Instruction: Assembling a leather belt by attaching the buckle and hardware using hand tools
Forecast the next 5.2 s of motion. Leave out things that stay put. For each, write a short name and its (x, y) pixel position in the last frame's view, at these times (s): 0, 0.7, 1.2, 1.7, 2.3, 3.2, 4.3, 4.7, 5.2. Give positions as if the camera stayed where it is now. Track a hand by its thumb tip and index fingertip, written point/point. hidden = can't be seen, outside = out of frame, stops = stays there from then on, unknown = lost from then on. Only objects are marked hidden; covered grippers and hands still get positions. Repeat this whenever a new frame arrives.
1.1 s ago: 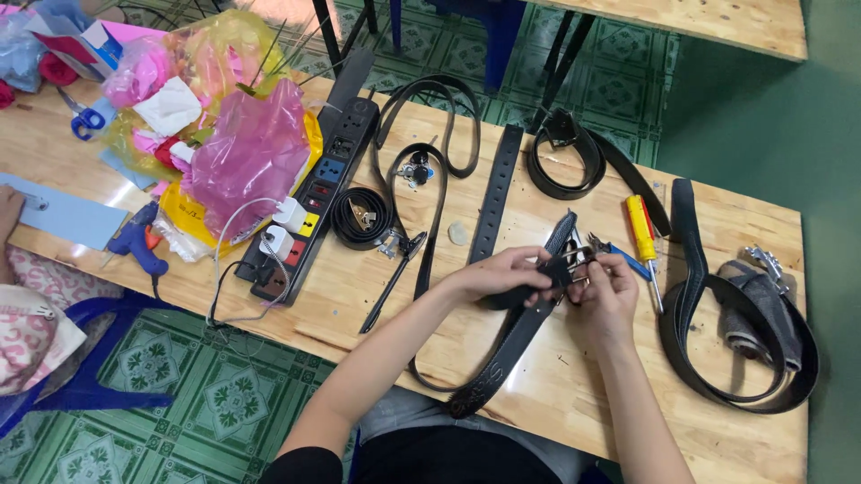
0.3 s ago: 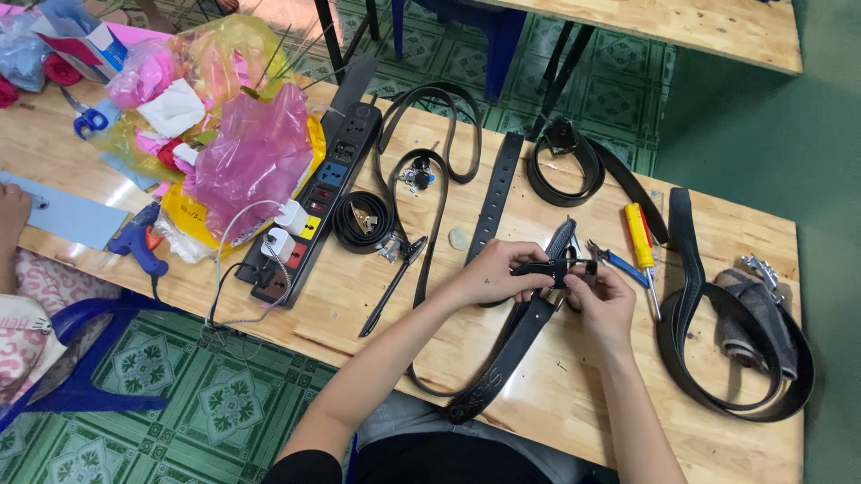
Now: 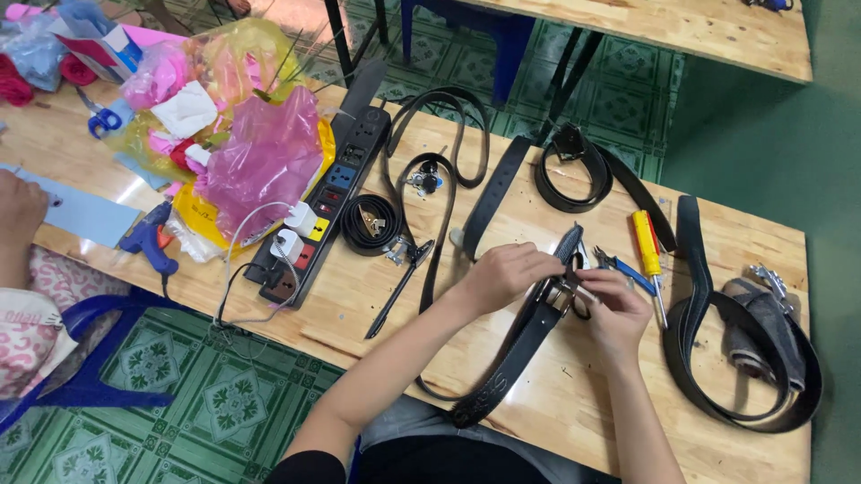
black leather belt with punched holes and metal buckle: (480, 226) (536, 222) (548, 235) stops
left hand: (549, 264)/(564, 268) (533, 269)/(560, 261) (527, 258)/(522, 215) (545, 258)/(547, 245) (552, 263)/(545, 248) (552, 268)/(541, 256) (551, 274)/(541, 263) (556, 276)/(544, 259) (551, 274)/(543, 254)
right hand: (571, 289)/(583, 286) (552, 290)/(556, 299) (558, 297)/(559, 298) (556, 308)/(570, 283) (551, 283)/(590, 262) (547, 293)/(582, 269) (544, 292)/(578, 268) (546, 288)/(583, 264) (565, 283)/(565, 277)

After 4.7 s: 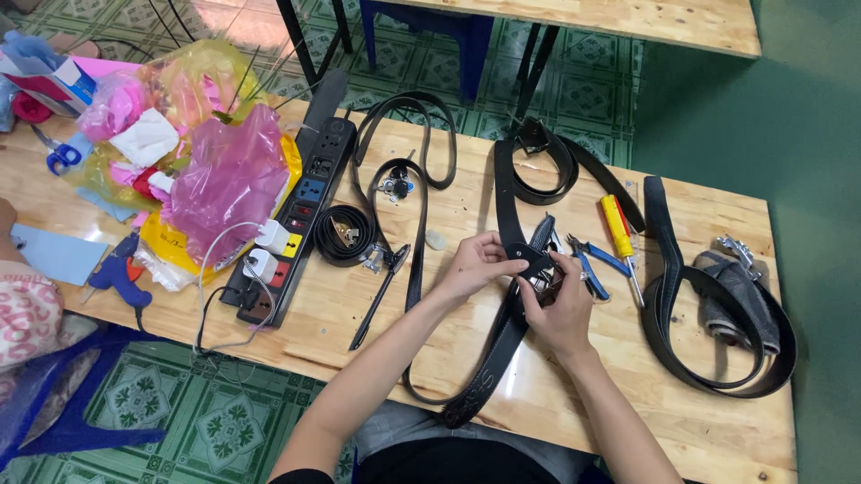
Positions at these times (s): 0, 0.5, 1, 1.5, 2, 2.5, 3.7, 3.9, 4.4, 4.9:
left hand: (528, 267)/(516, 251) (523, 265)/(515, 246) (528, 280)/(521, 236) (525, 271)/(502, 219) (525, 268)/(505, 223) (533, 272)/(520, 245) (509, 237)/(506, 224) (505, 237)/(486, 206) (508, 244)/(507, 223) (508, 242)/(508, 231)
right hand: (519, 279)/(551, 252) (537, 272)/(538, 267) (553, 261)/(545, 273) (556, 260)/(555, 285) (554, 262)/(558, 288) (551, 263)/(557, 288) (510, 309)/(519, 335) (508, 309)/(515, 335) (536, 297)/(533, 325) (533, 291)/(536, 321)

